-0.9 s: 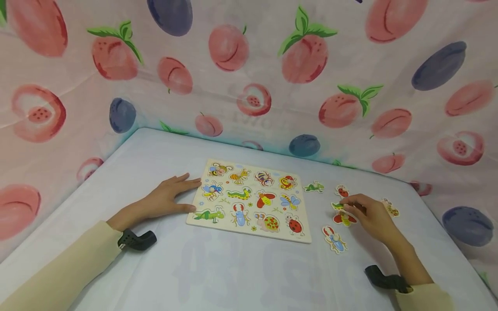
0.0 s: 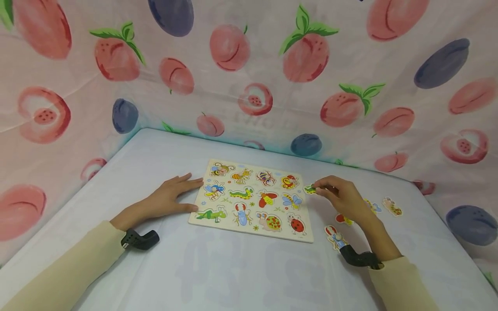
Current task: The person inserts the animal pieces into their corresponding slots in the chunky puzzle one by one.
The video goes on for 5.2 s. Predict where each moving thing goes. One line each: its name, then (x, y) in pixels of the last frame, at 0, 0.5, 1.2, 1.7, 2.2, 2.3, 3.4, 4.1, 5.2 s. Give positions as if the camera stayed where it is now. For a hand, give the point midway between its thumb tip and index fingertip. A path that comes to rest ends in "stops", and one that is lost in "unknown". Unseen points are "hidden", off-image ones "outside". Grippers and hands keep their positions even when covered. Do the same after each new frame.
green caterpillar puzzle piece: (311, 189) (294, 189) (273, 187) (260, 187) (247, 186) (244, 188) (238, 193) stops
right hand: (315, 190) (298, 187) (277, 186) (264, 186) (252, 186) (248, 186) (241, 190) stops

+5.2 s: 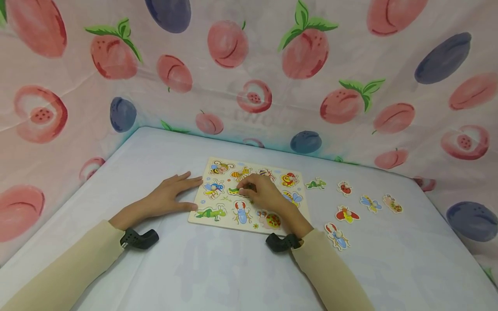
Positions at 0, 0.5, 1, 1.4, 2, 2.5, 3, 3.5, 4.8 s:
right hand: (240, 191) (240, 191) (240, 191) (241, 190) (241, 191) (241, 191) (241, 191) (241, 191) (292, 177)

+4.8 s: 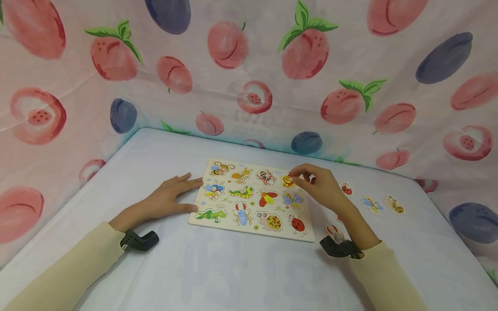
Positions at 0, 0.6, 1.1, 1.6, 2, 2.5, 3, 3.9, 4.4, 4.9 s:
red-winged firefly puzzle piece: (347, 216) (347, 216) (347, 216) (347, 216) (346, 215) (346, 215) (346, 215) (346, 213) (345, 210) (340, 203)
right hand: (293, 177) (323, 189) (341, 205) (349, 212) (348, 213) (348, 214) (347, 214) (347, 212) (347, 208) (341, 203)

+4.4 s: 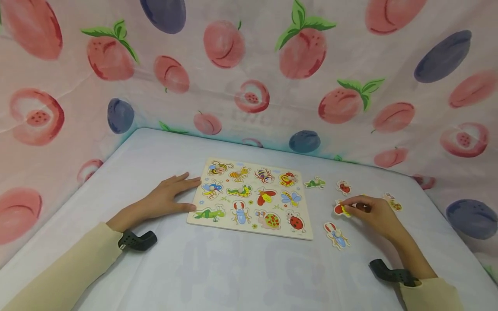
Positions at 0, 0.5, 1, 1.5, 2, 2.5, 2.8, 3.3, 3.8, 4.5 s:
red-winged firefly puzzle piece: (342, 209) (337, 203) (323, 196) (309, 190) (294, 186) (283, 185) (276, 187) (267, 191) (265, 196) (265, 198)
right hand: (344, 207) (339, 201) (325, 193) (311, 187) (297, 184) (286, 182) (278, 183) (268, 187) (266, 192) (265, 194)

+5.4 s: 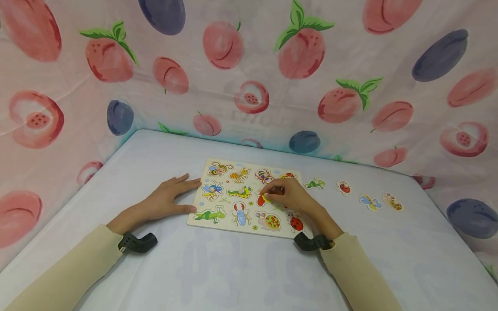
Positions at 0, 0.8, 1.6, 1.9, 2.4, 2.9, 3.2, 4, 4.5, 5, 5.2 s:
right hand: (265, 196) (265, 195) (265, 196) (265, 195) (274, 186) (290, 176) (298, 172) (316, 170) (323, 171) (347, 169) (355, 171)

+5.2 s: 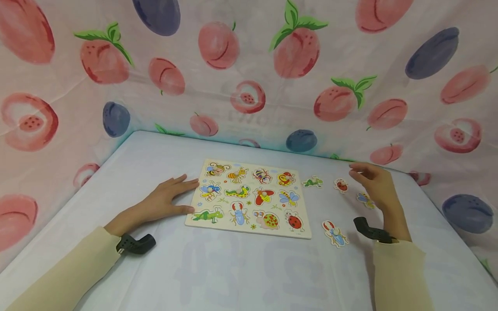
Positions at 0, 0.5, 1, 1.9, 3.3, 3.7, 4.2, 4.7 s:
blue dragonfly puzzle piece: (364, 200) (364, 200) (364, 200) (364, 200) (364, 197) (360, 194) (355, 187) (347, 179)
right hand: (351, 169) (346, 171) (354, 177) (369, 194) (369, 197) (364, 193) (360, 188) (353, 181)

